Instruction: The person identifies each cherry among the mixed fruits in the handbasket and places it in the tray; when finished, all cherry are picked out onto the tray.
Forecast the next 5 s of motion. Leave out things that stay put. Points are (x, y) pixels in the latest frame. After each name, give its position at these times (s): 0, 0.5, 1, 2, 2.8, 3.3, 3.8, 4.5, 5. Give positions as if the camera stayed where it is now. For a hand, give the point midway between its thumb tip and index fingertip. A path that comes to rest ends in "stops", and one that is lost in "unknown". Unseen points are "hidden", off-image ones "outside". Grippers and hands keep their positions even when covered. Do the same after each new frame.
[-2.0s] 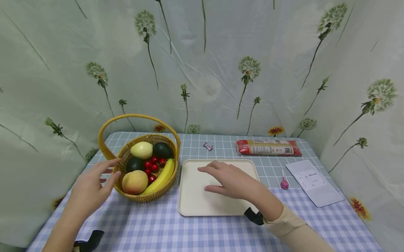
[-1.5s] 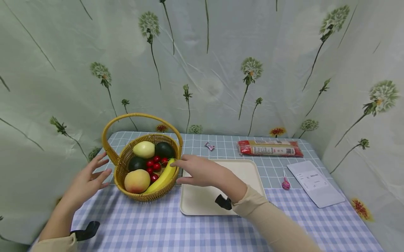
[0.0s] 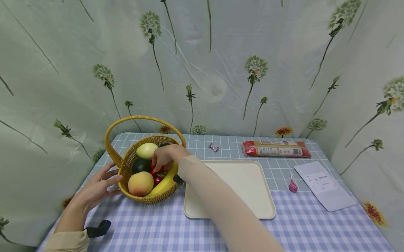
red cherry: hidden hidden hidden (173, 170) (199, 171) (195, 178) stops
right hand: (150, 170) (154, 173) (151, 172) (168, 175) (196, 174) (192, 181) (191, 179) (166, 172) (152, 166)

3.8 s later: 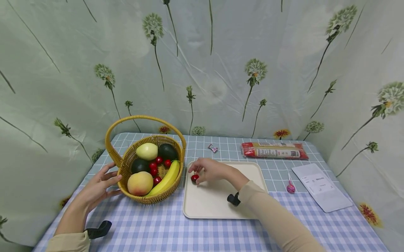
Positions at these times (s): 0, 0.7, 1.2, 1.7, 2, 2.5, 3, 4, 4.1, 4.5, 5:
red cherry: (167, 163) (167, 163) hidden hidden hidden hidden hidden (168, 166) (171, 166) (185, 169) (202, 172)
right hand: (191, 180) (166, 172) (152, 166) (156, 165) (156, 167) (157, 169) (157, 171) (164, 169) (167, 169) (182, 173) (199, 174)

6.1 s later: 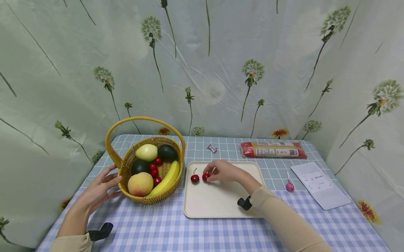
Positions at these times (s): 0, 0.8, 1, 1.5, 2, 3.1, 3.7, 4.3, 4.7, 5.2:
red cherry: (157, 181) (157, 181) (157, 181) (157, 181) (157, 181) hidden hidden hidden hidden (161, 169)
right hand: (204, 179) (202, 168) (192, 168) (163, 172) (150, 177) (151, 182) (153, 184) (153, 183) (155, 175) (157, 173)

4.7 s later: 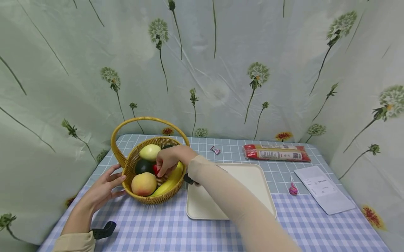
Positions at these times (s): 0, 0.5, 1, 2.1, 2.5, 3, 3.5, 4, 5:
red cherry: hidden (165, 169) (186, 171) (221, 178) (218, 180) stops
right hand: (159, 175) (162, 173) (182, 176) (217, 183) (215, 184) (215, 181) (187, 168) (161, 168) (151, 175)

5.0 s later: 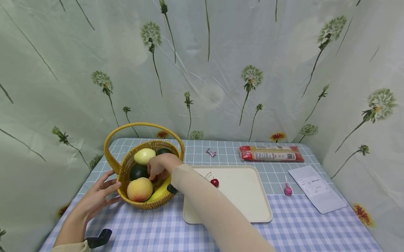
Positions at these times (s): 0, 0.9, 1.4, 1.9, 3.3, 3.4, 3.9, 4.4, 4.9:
red cherry: hidden hidden hidden hidden (162, 174) (169, 174) (207, 170) (225, 174) (225, 180)
right hand: (146, 180) (153, 187) (156, 188) (157, 186) (160, 178) (166, 179) (204, 174) (222, 177) (223, 184)

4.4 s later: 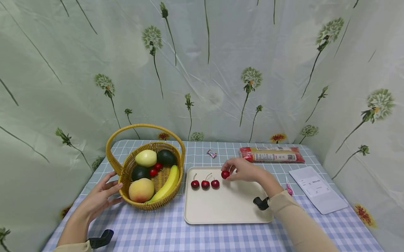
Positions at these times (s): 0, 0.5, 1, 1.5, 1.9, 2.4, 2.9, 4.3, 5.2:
right hand: (223, 177) (223, 185) (223, 185) (211, 172) (185, 174) (157, 174) (146, 172) (150, 178) (151, 180)

